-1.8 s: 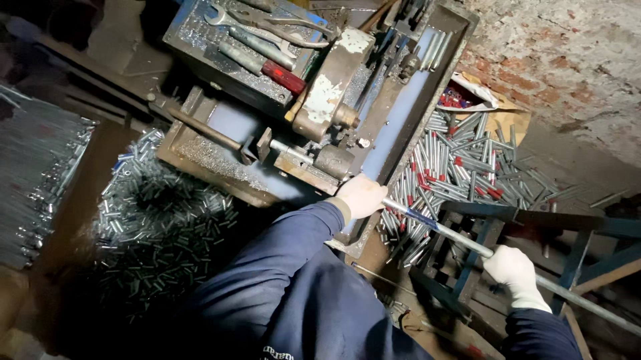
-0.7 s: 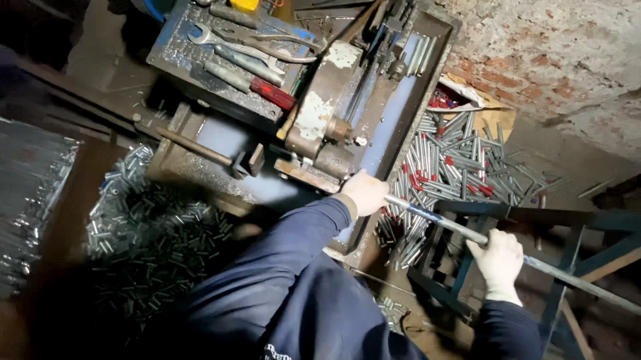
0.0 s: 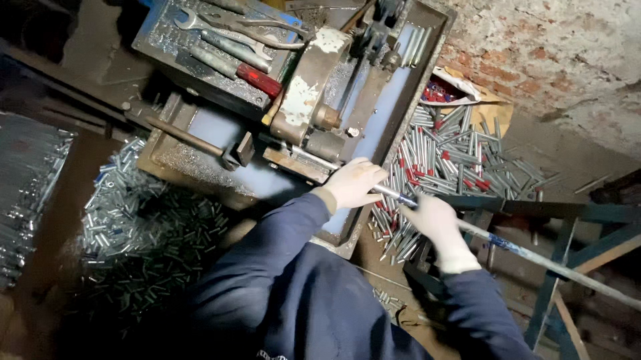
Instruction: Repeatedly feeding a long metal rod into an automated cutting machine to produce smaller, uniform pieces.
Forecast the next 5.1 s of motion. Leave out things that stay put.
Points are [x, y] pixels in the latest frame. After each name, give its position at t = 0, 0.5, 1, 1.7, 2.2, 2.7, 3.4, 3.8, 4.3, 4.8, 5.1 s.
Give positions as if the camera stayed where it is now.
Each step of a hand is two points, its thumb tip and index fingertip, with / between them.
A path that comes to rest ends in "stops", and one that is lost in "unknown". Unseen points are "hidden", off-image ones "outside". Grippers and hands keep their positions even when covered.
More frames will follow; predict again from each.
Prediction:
long metal rod with blue markings: [466, 227] [423, 208] [422, 205] [410, 217] [406, 226] [416, 222] [450, 237] [452, 239] [456, 233] [457, 228] [456, 224]
left hand: [379, 198]/[382, 178] [253, 218]/[253, 223] [255, 210]/[253, 214] [251, 223]/[248, 226] [255, 214]/[252, 216] [291, 253]/[291, 251] [368, 211]/[367, 197] [370, 209]/[365, 200] [375, 200]/[371, 194] [378, 197]/[374, 190] [381, 196]/[375, 189]
right hand: [399, 210]/[415, 208] [363, 190]/[373, 191] [373, 190]/[382, 192] [354, 205]/[368, 208] [355, 205]/[363, 208] [378, 220]/[398, 198] [442, 245]/[460, 250] [450, 247]/[463, 249] [456, 240]/[469, 241] [460, 236]/[473, 237] [464, 231]/[475, 234]

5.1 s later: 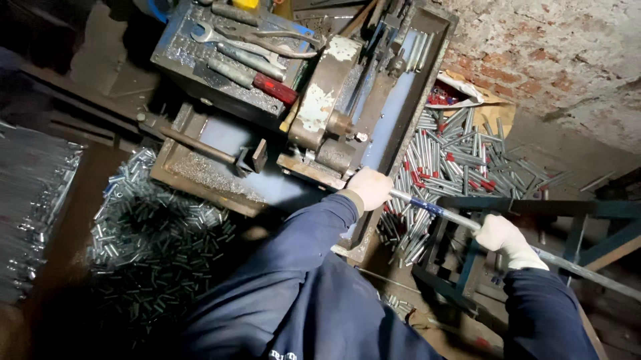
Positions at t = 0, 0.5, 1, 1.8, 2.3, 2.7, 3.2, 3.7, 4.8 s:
long metal rod with blue markings: [467, 223] [474, 232] [465, 235] [469, 236] [473, 234] [464, 228] [466, 221] [468, 237] [472, 227]
left hand: [392, 197]/[385, 190] [388, 203]/[377, 195] [385, 209]/[379, 198] [383, 203]/[378, 198] [384, 199]/[378, 198] [382, 194]/[380, 195] [392, 194]/[382, 189] [387, 207]/[380, 197] [388, 197]/[378, 191]
right hand: [474, 230]/[485, 233] [502, 246]/[507, 246] [503, 262]/[506, 260] [487, 248]/[495, 253] [494, 250]/[496, 250] [494, 243]/[506, 247] [484, 236]/[496, 233] [477, 247]/[491, 251] [504, 249]/[510, 234]

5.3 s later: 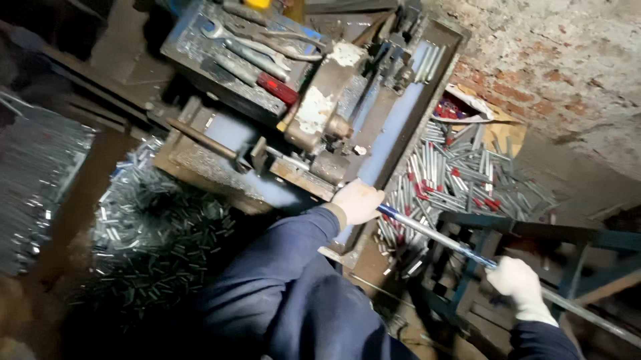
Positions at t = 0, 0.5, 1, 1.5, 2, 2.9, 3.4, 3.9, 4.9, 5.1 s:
long metal rod with blue markings: [457, 247] [464, 245] [461, 242] [470, 241] [468, 252] [464, 235] [467, 248] [459, 247] [468, 248] [464, 244]
left hand: [380, 210]/[374, 201] [381, 209]/[374, 205] [383, 206]/[375, 201] [385, 204]/[374, 195] [383, 215]/[376, 204] [391, 203]/[378, 197] [382, 210]/[373, 201] stops
right hand: [487, 265]/[493, 270] [491, 263]/[499, 270] [493, 263]/[504, 267] [471, 253]/[492, 251] [474, 264]/[490, 266] [490, 255]/[496, 253] [511, 275]/[517, 269] [491, 268]/[504, 274] [497, 268]/[504, 271] [499, 269]/[507, 272]

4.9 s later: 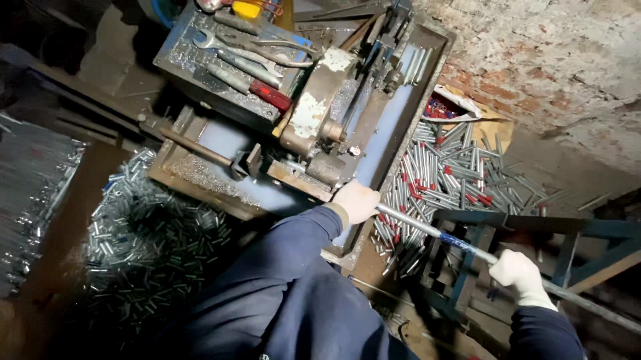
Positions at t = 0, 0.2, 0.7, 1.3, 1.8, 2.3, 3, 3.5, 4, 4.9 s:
right hand: [491, 264]/[499, 266] [494, 265]/[502, 267] [494, 258]/[501, 258] [464, 258]/[478, 261] [471, 255]/[486, 257] [478, 247]/[486, 249] [481, 261]/[491, 264] [480, 260]/[490, 263] [484, 253]/[497, 263] [466, 256]/[481, 260]

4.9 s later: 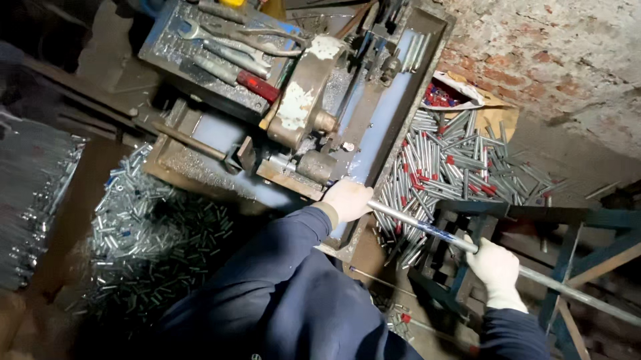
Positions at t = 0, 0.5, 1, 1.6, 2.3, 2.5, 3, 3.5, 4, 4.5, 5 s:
long metal rod with blue markings: [459, 242] [463, 234] [460, 227] [453, 235] [459, 237] [460, 237] [458, 235] [456, 234] [454, 232] [456, 228] [468, 238]
left hand: [371, 209]/[365, 201] [374, 203]/[368, 196] [380, 198]/[370, 192] [373, 204]/[367, 197] [371, 203]/[366, 197] [372, 203]/[367, 197] [373, 204]/[366, 200] [370, 203]/[366, 199] [368, 199]/[367, 200] [376, 200]/[367, 194] [370, 198]/[361, 194]
right hand: [466, 252]/[481, 255] [474, 249]/[488, 250] [478, 244]/[487, 241] [490, 258]/[499, 261] [488, 256]/[491, 259] [485, 256]/[492, 260] [489, 255]/[502, 259] [494, 259]/[503, 261] [495, 259]/[504, 259] [495, 256]/[503, 255] [477, 247]/[487, 245]

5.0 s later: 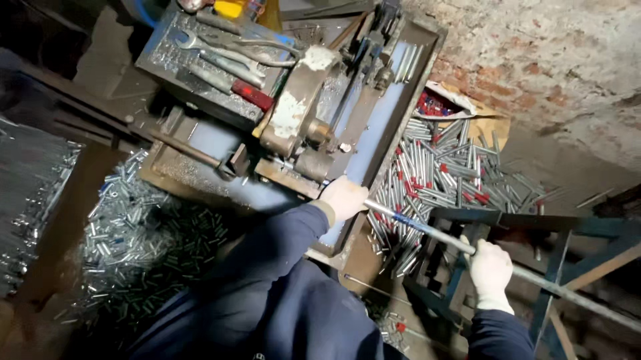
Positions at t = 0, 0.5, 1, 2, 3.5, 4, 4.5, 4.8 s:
long metal rod with blue markings: [460, 244] [456, 242] [444, 234] [451, 245] [438, 237] [447, 233] [444, 246] [448, 241]
right hand: [469, 253]/[479, 252] [466, 252]/[480, 257] [473, 258]/[479, 258] [495, 274]/[502, 275] [485, 265]/[492, 268] [481, 254]/[491, 244] [464, 260]/[477, 264] [468, 259]/[482, 260]

